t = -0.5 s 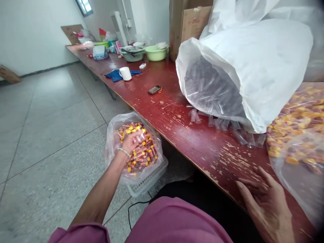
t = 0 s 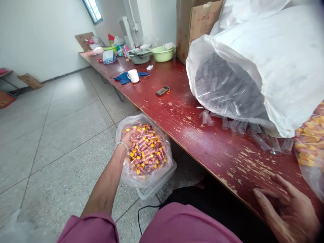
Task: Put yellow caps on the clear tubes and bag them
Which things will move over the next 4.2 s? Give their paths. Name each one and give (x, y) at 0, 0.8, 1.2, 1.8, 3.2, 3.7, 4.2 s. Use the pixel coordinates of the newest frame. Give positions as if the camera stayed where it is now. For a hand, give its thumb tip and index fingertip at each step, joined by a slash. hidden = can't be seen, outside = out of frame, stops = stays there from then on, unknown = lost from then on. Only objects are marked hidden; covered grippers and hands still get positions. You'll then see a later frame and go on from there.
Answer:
yellow cap with red insert: hidden (227, 187) (288, 226) outside hidden hidden hidden
left hand: (137, 129)/(132, 126) (230, 167)/(238, 179) (308, 214)/(302, 225) outside unknown

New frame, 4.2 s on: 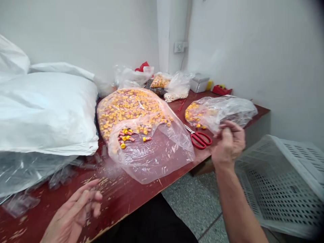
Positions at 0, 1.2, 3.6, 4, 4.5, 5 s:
single clear tube: (90, 206) (89, 214) hidden hidden hidden hidden
left hand: (94, 196)/(96, 184) (84, 199)/(100, 207) (125, 164)/(125, 157) (107, 167)/(109, 155) (110, 165)/(114, 149) (119, 156)/(117, 145)
right hand: (220, 128)/(220, 123) (93, 208)/(93, 190) unknown

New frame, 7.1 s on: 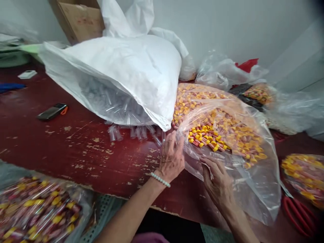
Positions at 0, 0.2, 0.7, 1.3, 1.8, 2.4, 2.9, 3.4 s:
bunch of clear tubes: hidden hidden (115, 135) (109, 153) (103, 152) (111, 150) (115, 150) (117, 155)
left hand: (179, 151)/(183, 135) (131, 144)/(133, 130) (106, 142)/(120, 132) (100, 158)/(114, 145) (93, 150)/(98, 141) (107, 149)/(105, 142) (108, 152)/(121, 145) (121, 158)/(125, 153)
right hand: (206, 167)/(200, 160) (187, 172)/(180, 165) (161, 164)/(155, 158) (155, 149)/(153, 142) (159, 155)/(158, 147) (158, 158)/(158, 147) (165, 160)/(161, 152) (169, 143)/(161, 137)

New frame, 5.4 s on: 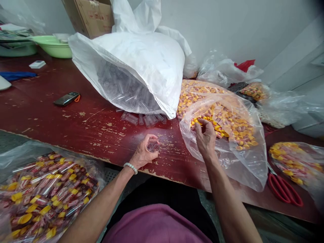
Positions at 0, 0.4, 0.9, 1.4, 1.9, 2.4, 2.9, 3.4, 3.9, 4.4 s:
yellow cap with red insert: hidden hidden hidden hidden hidden hidden (203, 126) (151, 146) stops

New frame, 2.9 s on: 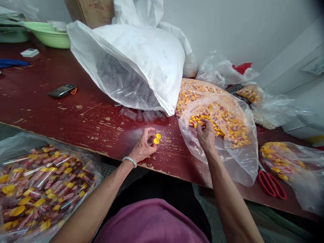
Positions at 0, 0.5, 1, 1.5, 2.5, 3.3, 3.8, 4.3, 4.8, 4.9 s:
yellow cap with red insert: (200, 124) (150, 140) (151, 142) (150, 142) hidden hidden hidden hidden hidden hidden
right hand: (196, 125)/(196, 121) (150, 146)/(148, 142) (198, 126)/(198, 123) (200, 127)/(202, 124) (161, 142)/(151, 138) (153, 152)/(155, 133) (170, 151)/(169, 143) (162, 134)/(159, 129) stops

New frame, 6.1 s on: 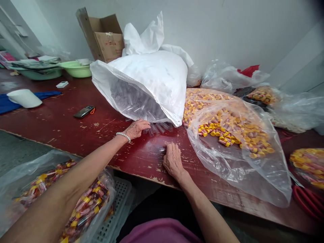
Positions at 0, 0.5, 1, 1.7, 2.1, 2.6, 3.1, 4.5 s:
bunch of clear tubes: (166, 148) (167, 146) (170, 143) (158, 143) (156, 145) (158, 145) (166, 151) (167, 148)
yellow cap with red insert: hidden hidden hidden hidden hidden hidden (190, 150) (175, 148)
left hand: (141, 128)/(151, 128) (140, 136)/(148, 134) (144, 138)/(152, 132) (161, 150)/(162, 139) (164, 150)/(162, 140) (164, 150)/(162, 141) (173, 158)/(172, 148) (174, 157)/(171, 145)
right hand: (169, 153)/(165, 148) (172, 149)/(168, 143) (171, 146)/(169, 140) (163, 149)/(165, 137) (189, 146)/(191, 134) (222, 143)/(220, 140) (193, 151)/(191, 146) (211, 134)/(210, 131)

